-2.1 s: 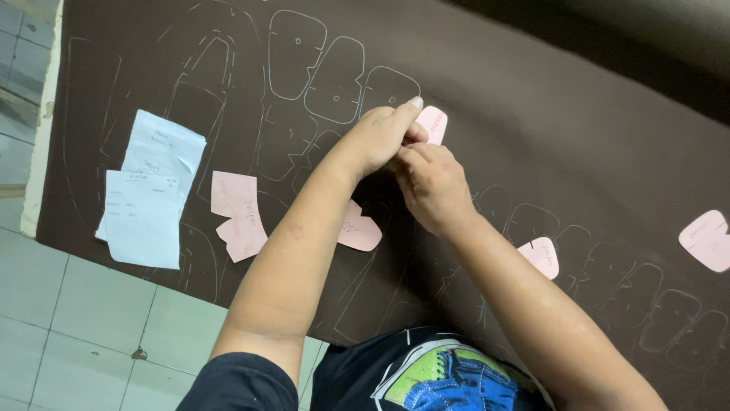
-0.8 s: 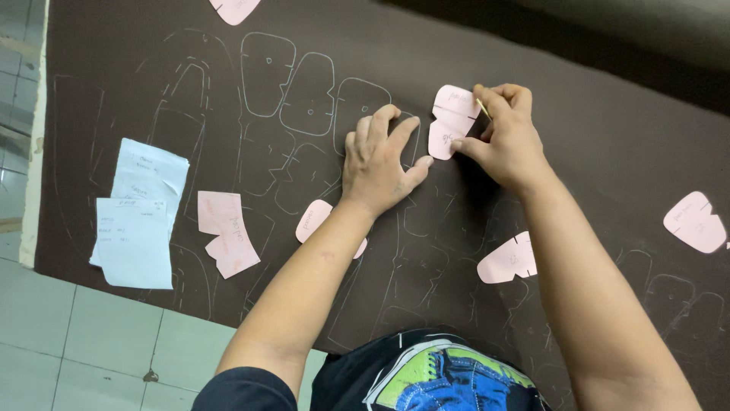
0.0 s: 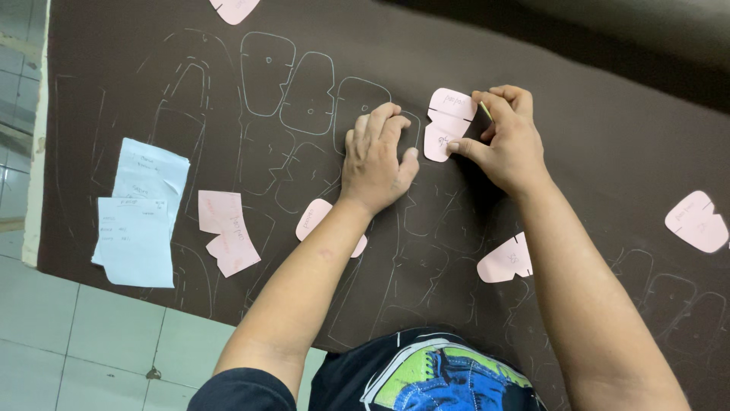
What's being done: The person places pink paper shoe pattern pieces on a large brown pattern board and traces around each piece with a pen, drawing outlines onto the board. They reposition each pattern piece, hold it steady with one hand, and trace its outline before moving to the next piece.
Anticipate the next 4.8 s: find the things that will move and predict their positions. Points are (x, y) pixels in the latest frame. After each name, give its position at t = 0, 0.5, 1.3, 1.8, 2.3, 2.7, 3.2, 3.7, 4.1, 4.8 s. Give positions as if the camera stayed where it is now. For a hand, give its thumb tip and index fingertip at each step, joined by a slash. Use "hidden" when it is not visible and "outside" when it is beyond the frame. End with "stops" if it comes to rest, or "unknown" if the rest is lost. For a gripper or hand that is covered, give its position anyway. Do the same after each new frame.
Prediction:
thin yellow pen: (485, 110) (483, 112) (486, 114) (500, 120) (497, 115) (491, 112) stops
left hand: (413, 155)/(408, 125) (409, 149)/(417, 127) (425, 158)/(429, 128) (439, 160)/(445, 134) (435, 159)/(440, 130) (432, 157)/(421, 121) (414, 148)/(413, 121) (428, 154)/(429, 129) (427, 154)/(427, 125) (430, 149)/(429, 102)
right hand: (450, 150)/(477, 97) (451, 149)/(475, 98) (458, 147)/(484, 92) (470, 149)/(502, 99) (472, 145)/(495, 97) (462, 148)/(487, 97) (459, 147)/(485, 98) (457, 148)/(483, 99) (456, 147)/(483, 98) (457, 146)/(481, 93)

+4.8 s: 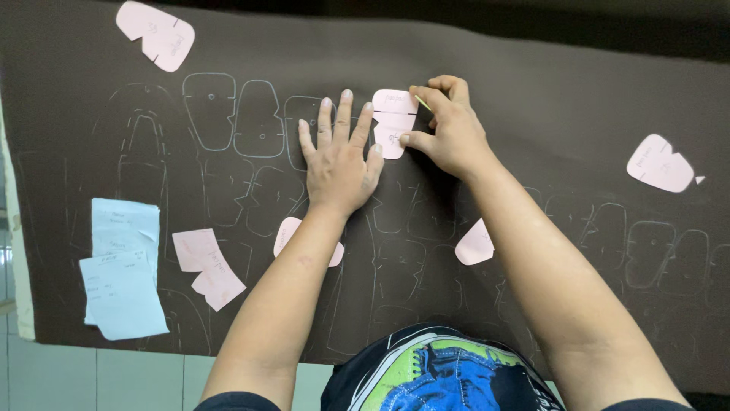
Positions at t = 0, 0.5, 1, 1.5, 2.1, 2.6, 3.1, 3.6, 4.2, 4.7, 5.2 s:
pink notched shoe pattern piece: (394, 122) (395, 122) (395, 122) (395, 122) (395, 122) (395, 122) (395, 123) (455, 178) (426, 258) (360, 261) (148, 268)
thin yellow pen: (423, 104) (492, 194) (626, 306) (631, 313) (632, 310) (639, 269) (645, 226) (613, 251) (612, 256) (485, 323) (380, 357)
left hand: (379, 150)/(367, 105) (386, 153)/(376, 109) (396, 163)/(389, 116) (400, 167)/(395, 120) (397, 167)/(390, 119) (397, 162)/(387, 113) (397, 155)/(374, 108) (453, 210)/(458, 174) (410, 282)/(423, 254) (335, 281)/(335, 257) (135, 282)/(114, 258)
right hand: (402, 142)/(413, 87) (488, 207)/(498, 184) (607, 308)/(638, 296) (613, 314)/(643, 301) (612, 307)/(640, 295) (619, 208)/(640, 188) (639, 226)/(661, 210) (603, 258)/(620, 242) (601, 268)/(619, 246) (481, 322)/(488, 303) (375, 360)/(395, 325)

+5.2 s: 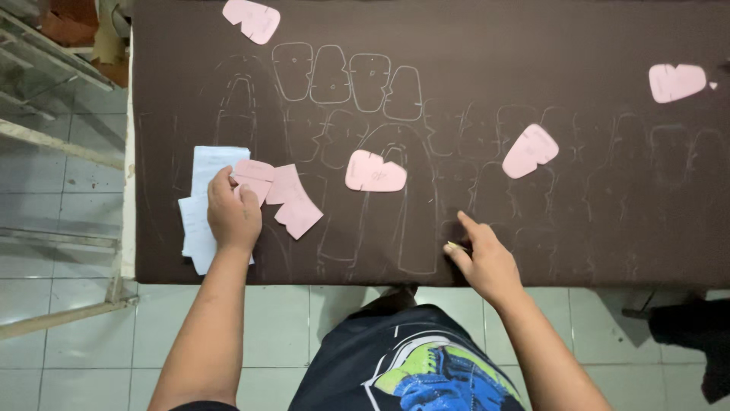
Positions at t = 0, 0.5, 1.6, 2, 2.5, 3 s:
pink notched shoe pattern piece: (251, 182) (239, 184) (121, 62) (120, 55) (130, 61) (132, 57)
thin yellow pen: (455, 245) (449, 237) (246, 115) (169, 69) (139, 37) (145, 27)
left hand: (245, 186)/(230, 165) (230, 187)/(210, 165) (103, 61)/(101, 45) (123, 86)/(93, 57) (132, 95)/(112, 70) (126, 90)/(107, 68)
right hand: (451, 248)/(465, 214) (428, 247)/(450, 214) (366, 169)/(382, 157) (170, 75)/(165, 54) (143, 59)/(143, 35) (138, 35)/(146, 36)

